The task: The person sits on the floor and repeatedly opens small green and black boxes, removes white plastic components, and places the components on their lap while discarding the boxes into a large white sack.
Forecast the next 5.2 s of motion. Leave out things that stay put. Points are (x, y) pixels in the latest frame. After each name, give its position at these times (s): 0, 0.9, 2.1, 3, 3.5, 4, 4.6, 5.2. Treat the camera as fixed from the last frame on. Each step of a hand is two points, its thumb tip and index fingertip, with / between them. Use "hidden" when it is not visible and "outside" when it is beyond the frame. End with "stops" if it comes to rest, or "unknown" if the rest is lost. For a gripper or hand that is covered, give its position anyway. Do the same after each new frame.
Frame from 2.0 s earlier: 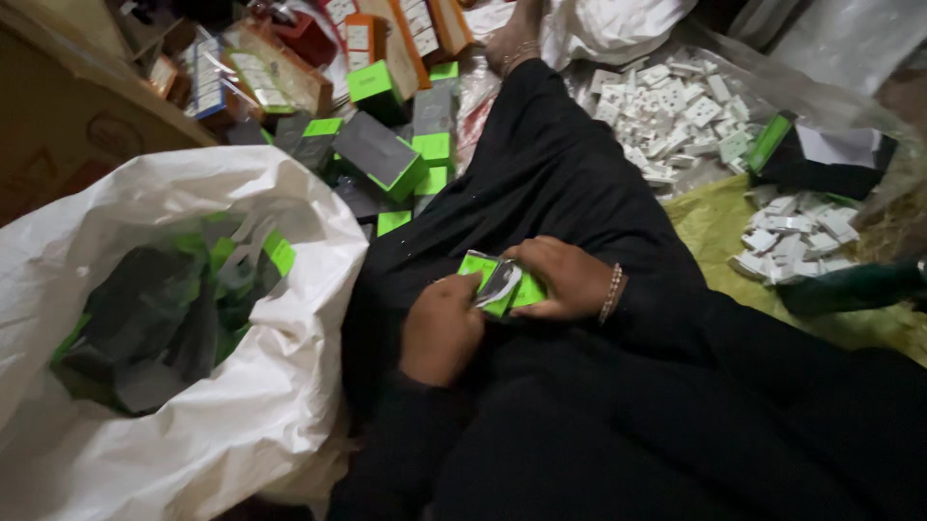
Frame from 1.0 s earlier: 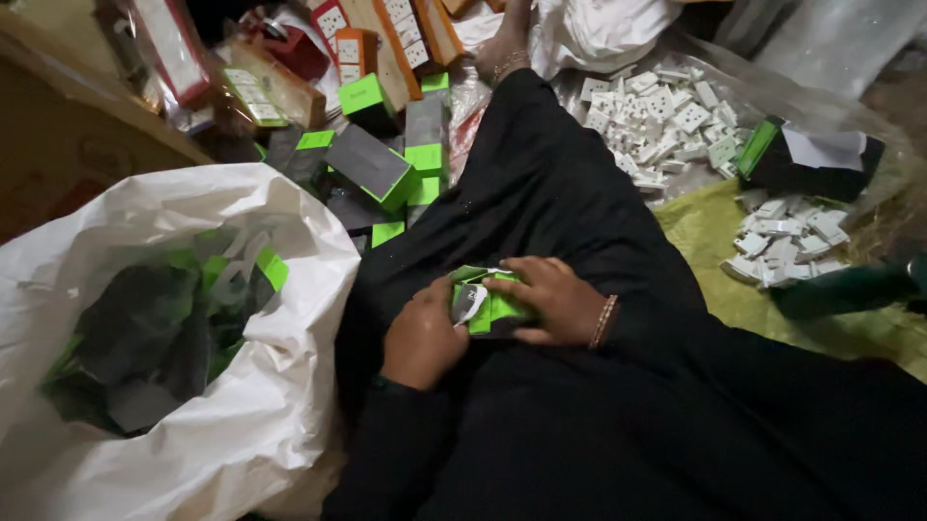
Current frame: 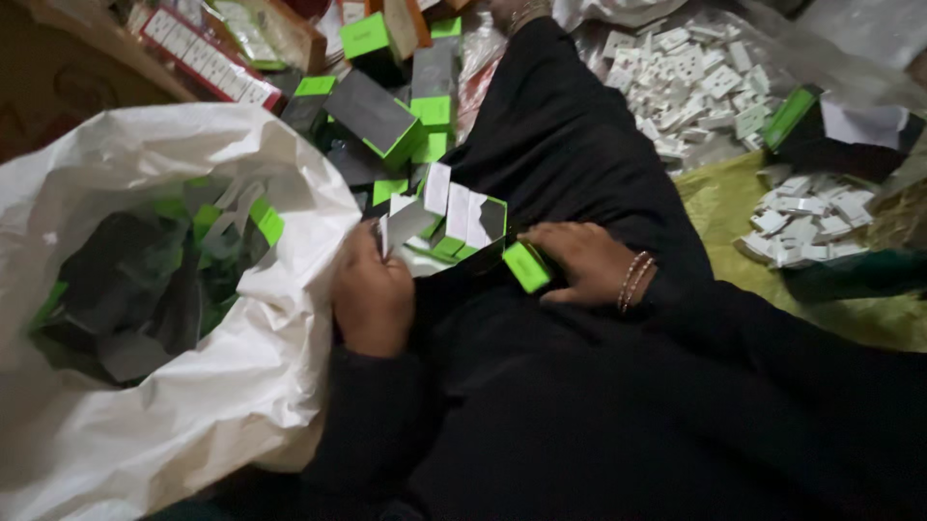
large green and black carton: (456, 239) (461, 245) (489, 243) (409, 223) (450, 233) (503, 228) (494, 226) (483, 227)
left hand: (383, 253)/(373, 220) (459, 272)/(433, 236) (443, 282)/(429, 240) (362, 271)/(352, 232) (402, 278)/(395, 240) (450, 284)/(434, 230) (459, 275)/(452, 257) (419, 279)/(426, 257)
right hand: (544, 301)/(521, 233) (502, 288)/(482, 228) (515, 297)/(506, 230) (530, 328)/(514, 330) (549, 325)/(529, 319) (513, 244)/(499, 229) (526, 236)/(521, 209) (551, 219)/(554, 160)

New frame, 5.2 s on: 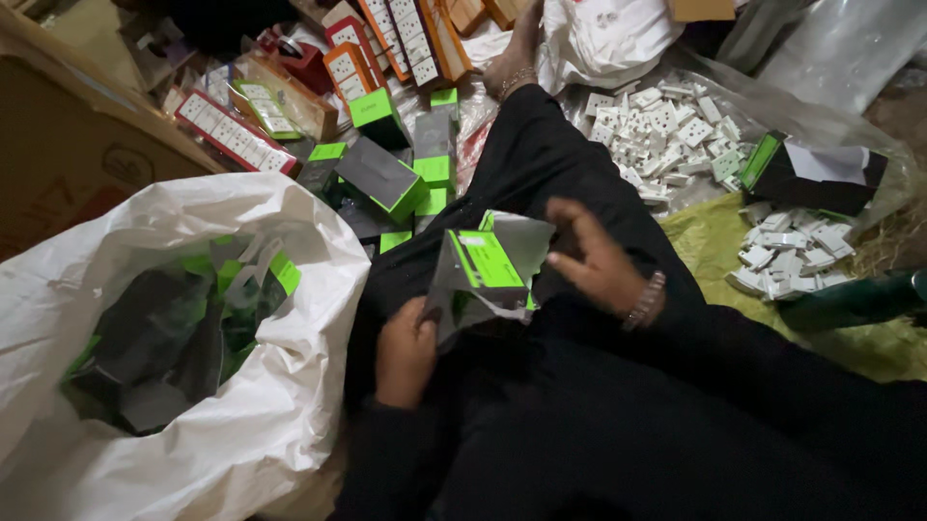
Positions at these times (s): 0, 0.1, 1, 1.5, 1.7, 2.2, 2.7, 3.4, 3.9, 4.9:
large green and black carton: (487, 269) (480, 265) (499, 279) (500, 278) (425, 234) (481, 254) (519, 272) (521, 263) (517, 264) (442, 241)
small green and black box: hidden hidden hidden (555, 285) (575, 276) hidden hidden hidden hidden (503, 320)
left hand: (426, 320)/(433, 298) (430, 315)/(433, 300) (464, 310)/(472, 313) (458, 309)/(454, 312) (399, 298)/(394, 306) (436, 322)/(434, 296) (478, 333)/(474, 311) (484, 329)/(479, 309) (481, 327)/(474, 306) (376, 319)/(358, 284)
right hand: (550, 260)/(551, 206) (575, 256)/(608, 186) (521, 345)/(506, 298) (542, 311)/(544, 260) (563, 278)/(569, 239) (506, 333)/(493, 311) (492, 331)/(489, 316) (504, 326)/(495, 312) (516, 300)/(505, 285) (524, 295)/(514, 276)

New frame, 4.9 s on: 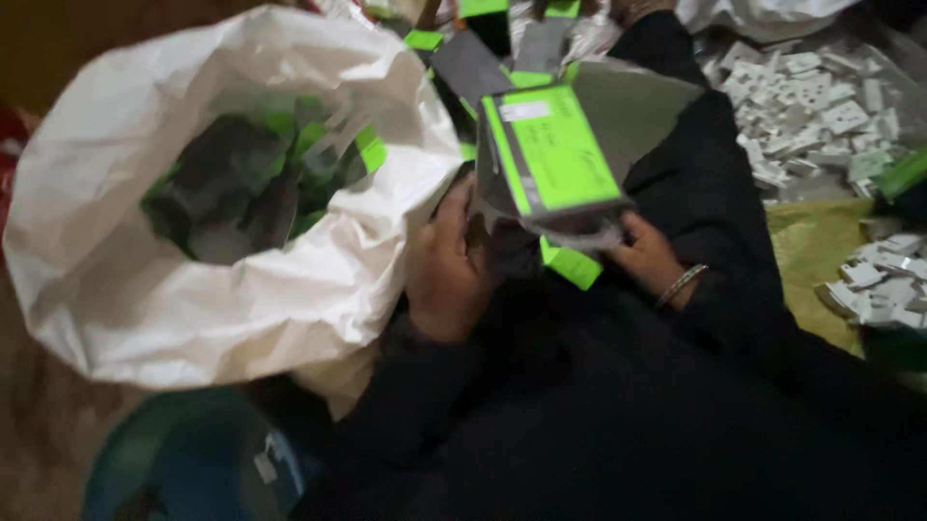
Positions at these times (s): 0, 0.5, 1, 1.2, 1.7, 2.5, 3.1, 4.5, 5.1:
large green and black carton: (562, 156) (249, 205) (244, 189) stops
small green and black box: (572, 263) (573, 237) (566, 232) (566, 232) (569, 234) (566, 231) (593, 234) (590, 225) (591, 236)
large white sack: (235, 200) (235, 200) (235, 200) (258, 205) (223, 199) stops
left hand: (479, 217)/(471, 174) (206, 233)/(184, 225) (262, 194)/(220, 200) (423, 244)/(369, 189) (313, 222)/(302, 209) (518, 285)/(507, 267) (601, 285)/(574, 214) (588, 252)/(568, 227) (592, 258)/(570, 231)
right hand: (604, 245)/(599, 223) (600, 238)/(593, 218) (592, 236)/(586, 218) (591, 235)/(583, 216) (591, 235)/(584, 217) (588, 236)/(582, 209) (600, 241)/(598, 203) (609, 230)/(593, 195) (609, 248)/(590, 196)

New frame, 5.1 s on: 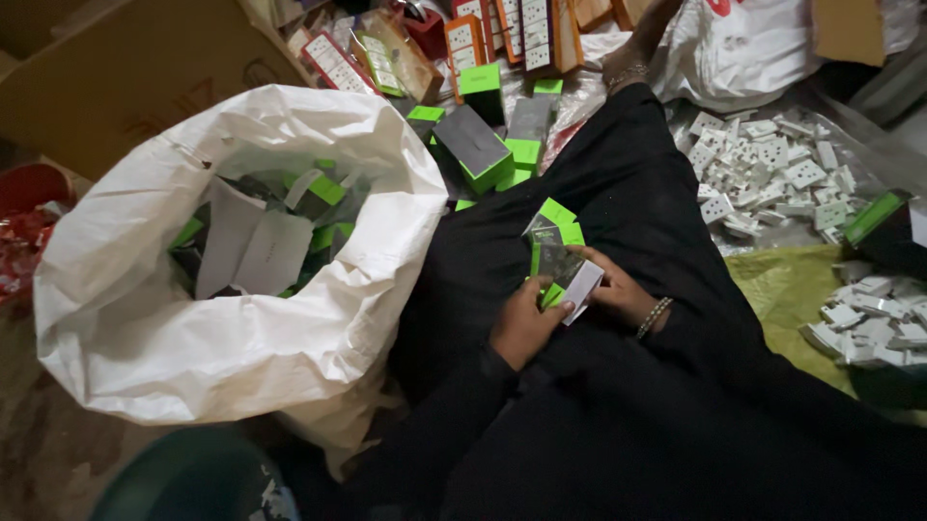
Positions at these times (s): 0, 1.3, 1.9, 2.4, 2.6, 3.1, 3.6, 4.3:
small green and black box: (571, 285) (562, 275) (559, 297) (555, 276) (566, 284) (557, 282) (569, 308) (504, 307)
left hand: (569, 303)/(550, 280) (553, 306)/(548, 279) (539, 301)/(537, 291) (536, 285)/(530, 273) (553, 300)/(549, 280) (551, 300)/(550, 287) (498, 300)/(496, 301) (449, 296)/(447, 292)
right hand: (588, 296)/(568, 250) (565, 301)/(564, 252) (569, 299)/(567, 249) (566, 291)/(569, 247) (564, 300)/(576, 247) (555, 308)/(570, 238) (599, 321)/(581, 265) (565, 339)/(516, 307)

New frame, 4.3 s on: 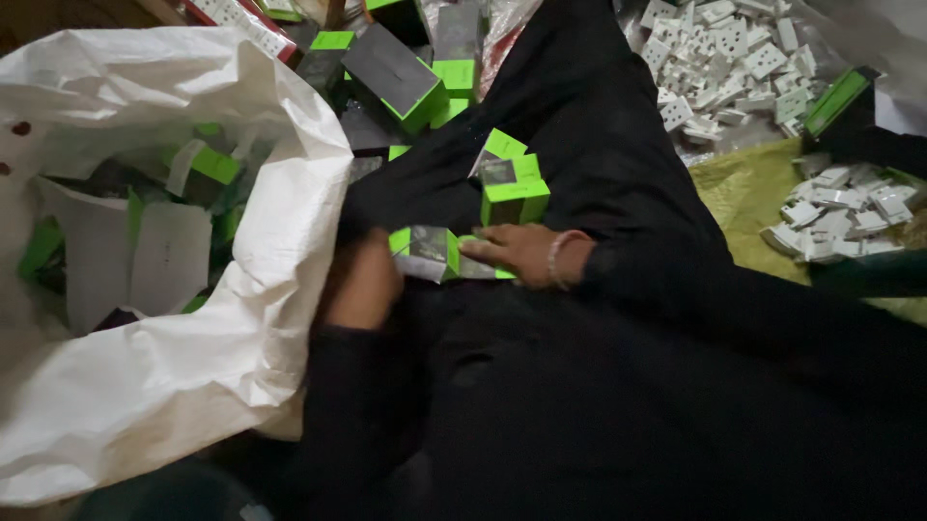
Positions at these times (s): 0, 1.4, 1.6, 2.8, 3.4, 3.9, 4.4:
small green and black box: (446, 255) (491, 242) (469, 226) (160, 237) (99, 197) stops
small green and black box: (516, 201) (516, 201) (516, 201) (516, 201) (516, 201) (509, 181) (502, 232)
left hand: (386, 252)/(383, 248) (464, 243)/(455, 200) (459, 232)/(443, 204) (189, 307)/(194, 320) (241, 244)/(217, 236) (536, 267)/(531, 256) (521, 228)/(490, 204)
right hand: (519, 271)/(462, 248) (520, 246)/(502, 227) (520, 252)/(505, 230) (695, 104)/(692, 70) (553, 167)/(540, 131) (525, 195)/(513, 166) (519, 246)/(511, 203)

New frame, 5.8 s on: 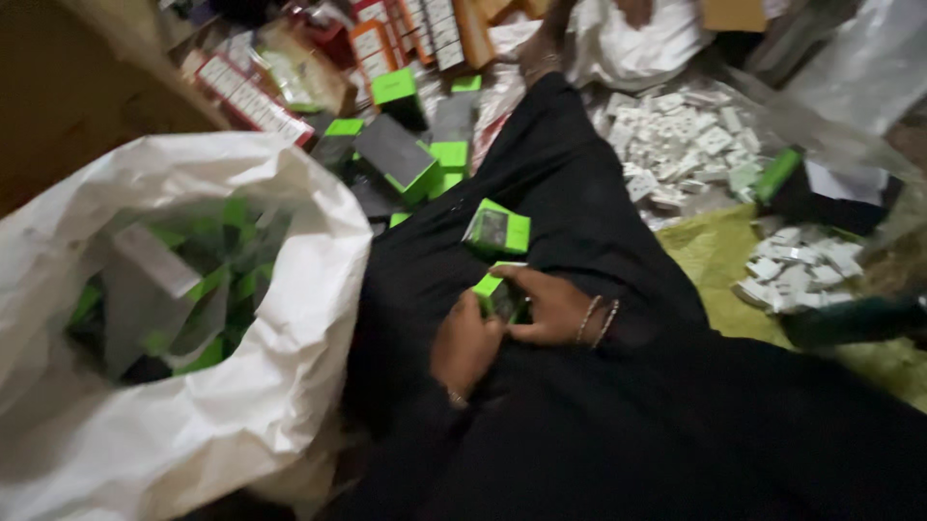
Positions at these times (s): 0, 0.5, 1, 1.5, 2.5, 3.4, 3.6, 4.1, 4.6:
small green and black box: (500, 297) (502, 299) (504, 307) (500, 285) (498, 273) (510, 291) (503, 278) (190, 285) (199, 283)
left hand: (492, 321)/(475, 311) (495, 304)/(490, 292) (494, 315)/(494, 300) (449, 314)/(451, 307) (448, 316)/(443, 297) (485, 309)/(477, 280) (462, 309)/(450, 286) (229, 314)/(149, 304) (469, 235)/(452, 225)
right hand: (509, 324)/(493, 268) (507, 324)/(503, 250) (514, 319)/(494, 255) (529, 308)/(498, 262) (541, 286)/(509, 257) (524, 295)/(503, 291) (524, 275)/(501, 270) (521, 272)/(508, 257) (524, 241)/(518, 223)

